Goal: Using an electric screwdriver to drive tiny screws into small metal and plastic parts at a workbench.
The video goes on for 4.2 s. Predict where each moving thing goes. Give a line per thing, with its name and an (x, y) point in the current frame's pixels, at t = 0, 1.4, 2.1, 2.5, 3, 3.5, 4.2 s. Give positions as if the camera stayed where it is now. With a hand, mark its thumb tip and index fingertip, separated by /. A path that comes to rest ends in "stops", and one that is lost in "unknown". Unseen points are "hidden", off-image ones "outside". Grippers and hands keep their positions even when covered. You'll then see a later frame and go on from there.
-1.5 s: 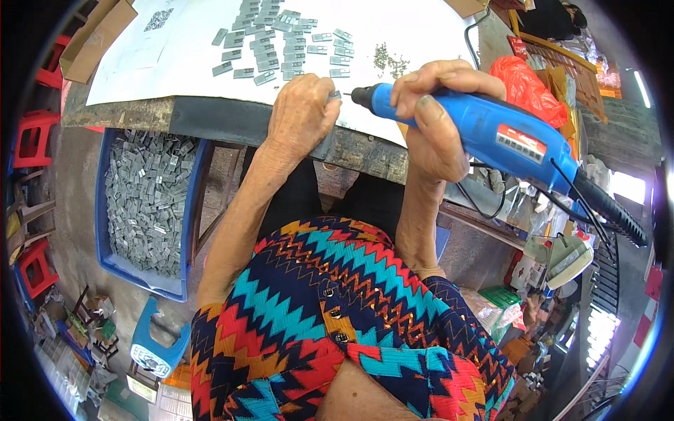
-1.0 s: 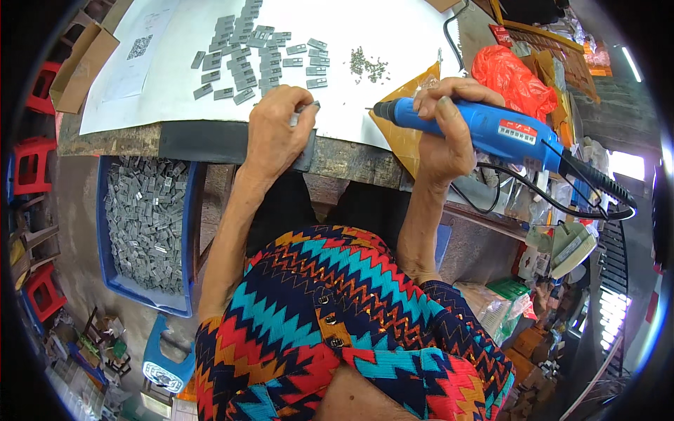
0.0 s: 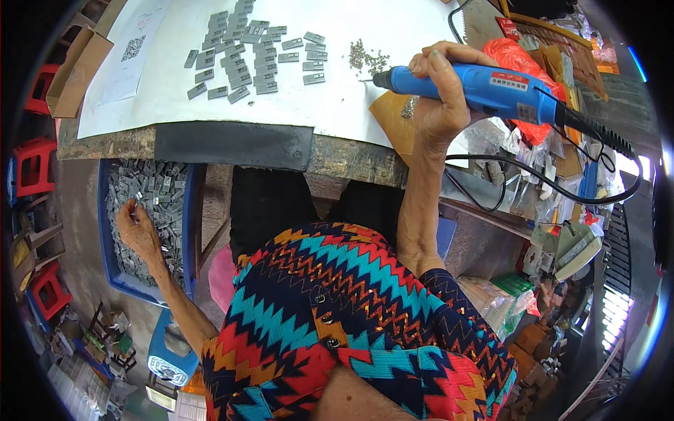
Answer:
blue electric screwdriver: (479, 89) (503, 117) (507, 144) (503, 138) (500, 140) (497, 140) (493, 141)
left hand: (136, 205)/(132, 200) (368, 94)/(366, 85) (344, 112)/(350, 110) (345, 112)/(352, 113) (345, 112)/(352, 113) (342, 110)/(350, 113) (340, 109)/(351, 113)
right hand: (435, 59)/(455, 45) (465, 80)/(493, 69) (503, 122)/(532, 99) (497, 117)/(522, 90) (486, 114)/(511, 86) (481, 113)/(510, 84) (471, 121)/(511, 82)

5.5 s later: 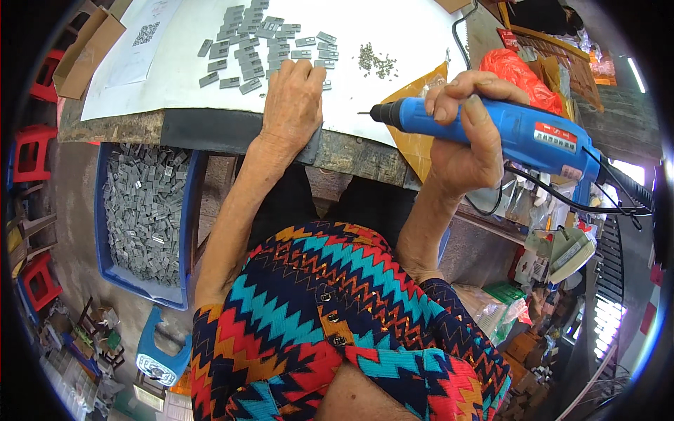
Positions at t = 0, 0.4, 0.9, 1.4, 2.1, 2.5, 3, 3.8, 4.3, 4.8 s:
blue electric screwdriver: (495, 128) (456, 76) (417, 47) (410, 45) (397, 42) (394, 30) (412, 53) (489, 108) (477, 77) (473, 80)
small gray rectangular part: (325, 85) (324, 95) (326, 99) (327, 98) (327, 98) (324, 100) (327, 101) (324, 104) (252, 123) (135, 189)
left hand: (312, 91)/(318, 80) (312, 101)/(318, 89) (318, 103)/(319, 93) (319, 105)/(321, 91) (318, 104)/(317, 94) (318, 102)/(315, 97) (322, 103)/(318, 98) (319, 106)/(316, 100) (248, 132)/(248, 115) (133, 200)/(128, 189)
right hand: (467, 103)/(497, 78) (405, 51)/(425, 33) (353, 35)/(370, 23) (348, 39)/(355, 21) (327, 46)/(330, 34) (314, 40)/(333, 21) (340, 60)/(353, 36) (453, 84)/(473, 65) (434, 50)/(457, 40) (441, 54)/(456, 44)

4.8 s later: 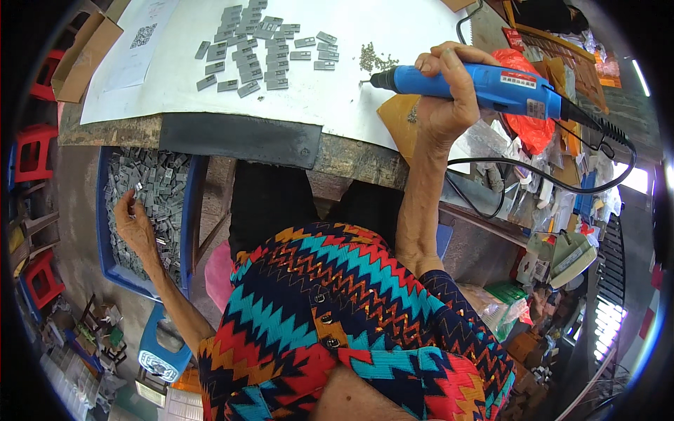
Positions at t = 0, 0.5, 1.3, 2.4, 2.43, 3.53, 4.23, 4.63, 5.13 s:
blue electric screwdriver: (479, 86) (492, 101) (503, 110) (502, 110) (503, 110) (510, 121) (501, 119) (473, 93) (455, 76)
small gray rectangular part: (324, 65) (324, 65) (324, 65) (324, 65) (324, 65) (324, 65) (330, 80) (329, 98) (328, 99)
left hand: (135, 199)/(131, 188) (340, 100)/(350, 81) (375, 96)/(372, 85) (374, 91)/(370, 86) (374, 91)/(370, 86) (360, 93)/(362, 86) (321, 82)/(323, 74) (321, 104)/(323, 94) (334, 105)/(330, 92)
right hand: (446, 58)/(462, 48) (479, 73)/(493, 64) (496, 89)/(509, 78) (499, 89)/(514, 79) (500, 89)/(514, 79) (503, 94)/(514, 83) (493, 92)/(504, 79) (439, 62)/(456, 50) (424, 43)/(439, 27)

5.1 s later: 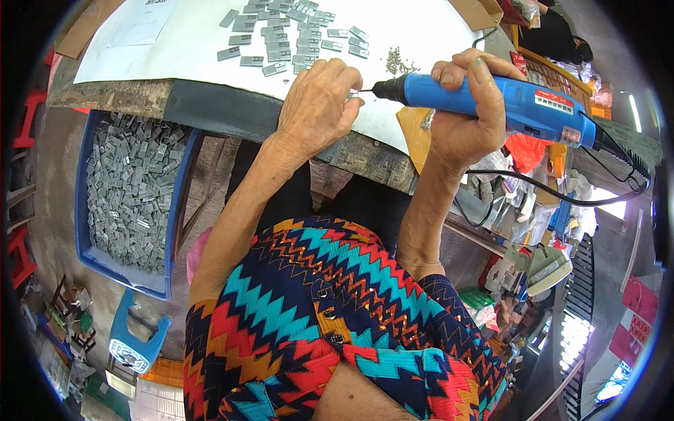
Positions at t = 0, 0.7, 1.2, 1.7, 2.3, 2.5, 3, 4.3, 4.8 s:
blue electric screwdriver: (495, 102) (491, 100) (488, 91) (475, 75) (468, 71) (467, 72) (465, 70) (501, 126) (507, 124)
small gray rectangular part: (352, 94) (353, 95) (353, 95) (354, 95) (354, 95) (354, 96) (353, 95) (355, 95) (317, 99)
left hand: (353, 101)/(353, 88) (354, 98)/(351, 92) (346, 98)/(347, 89) (345, 96)/(343, 91) (343, 96)/(344, 90) (344, 96)/(344, 90) (342, 96)/(340, 92) (347, 99)/(345, 89) (312, 107)/(318, 90)
right hand: (478, 68)/(488, 55) (465, 66)/(481, 54) (455, 57)/(470, 48) (428, 44)/(435, 39) (414, 45)/(428, 34) (411, 45)/(423, 35) (397, 54)/(398, 43) (464, 99)/(497, 84) (483, 93)/(505, 89)

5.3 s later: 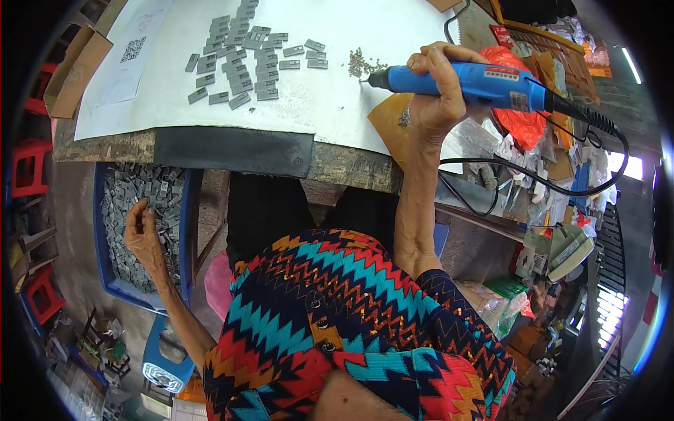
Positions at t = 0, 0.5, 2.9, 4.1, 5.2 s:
blue electric screwdriver: (470, 83) (476, 108) (486, 129) (473, 131) (432, 67)
small gray rectangular part: (268, 96) (268, 96) (268, 96) (279, 93) (307, 105)
left hand: (149, 211)/(144, 201) (236, 149)/(238, 135) (320, 118)/(330, 112) (269, 106)/(268, 96) (299, 109)/(299, 103)
right hand: (431, 55)/(455, 46) (463, 85)/(474, 70) (484, 110)/(508, 84) (459, 114)/(482, 88) (382, 47)/(395, 28)

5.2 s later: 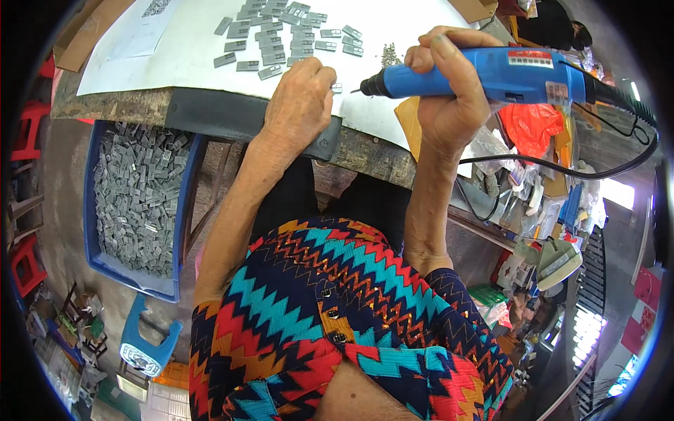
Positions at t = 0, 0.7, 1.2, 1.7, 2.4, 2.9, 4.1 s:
blue electric screwdriver: (482, 76) (448, 46) (443, 43) (428, 26) (448, 57) (461, 96) (513, 114)
small gray rectangular part: (336, 88) (340, 91) (341, 91) (343, 91) (342, 93) (343, 97) (148, 160)
left hand: (327, 91)/(328, 85) (332, 90)/(328, 90) (330, 89)/(328, 89) (331, 92)/(329, 89) (336, 94)/(331, 87) (336, 95)/(329, 91) (149, 169)/(144, 155)
right hand: (441, 47)/(455, 33) (396, 24)/(407, 14) (384, 25)/(390, 15) (368, 23)/(390, 14) (373, 49)/(384, 30) (389, 77)/(421, 48) (486, 81)/(501, 76)

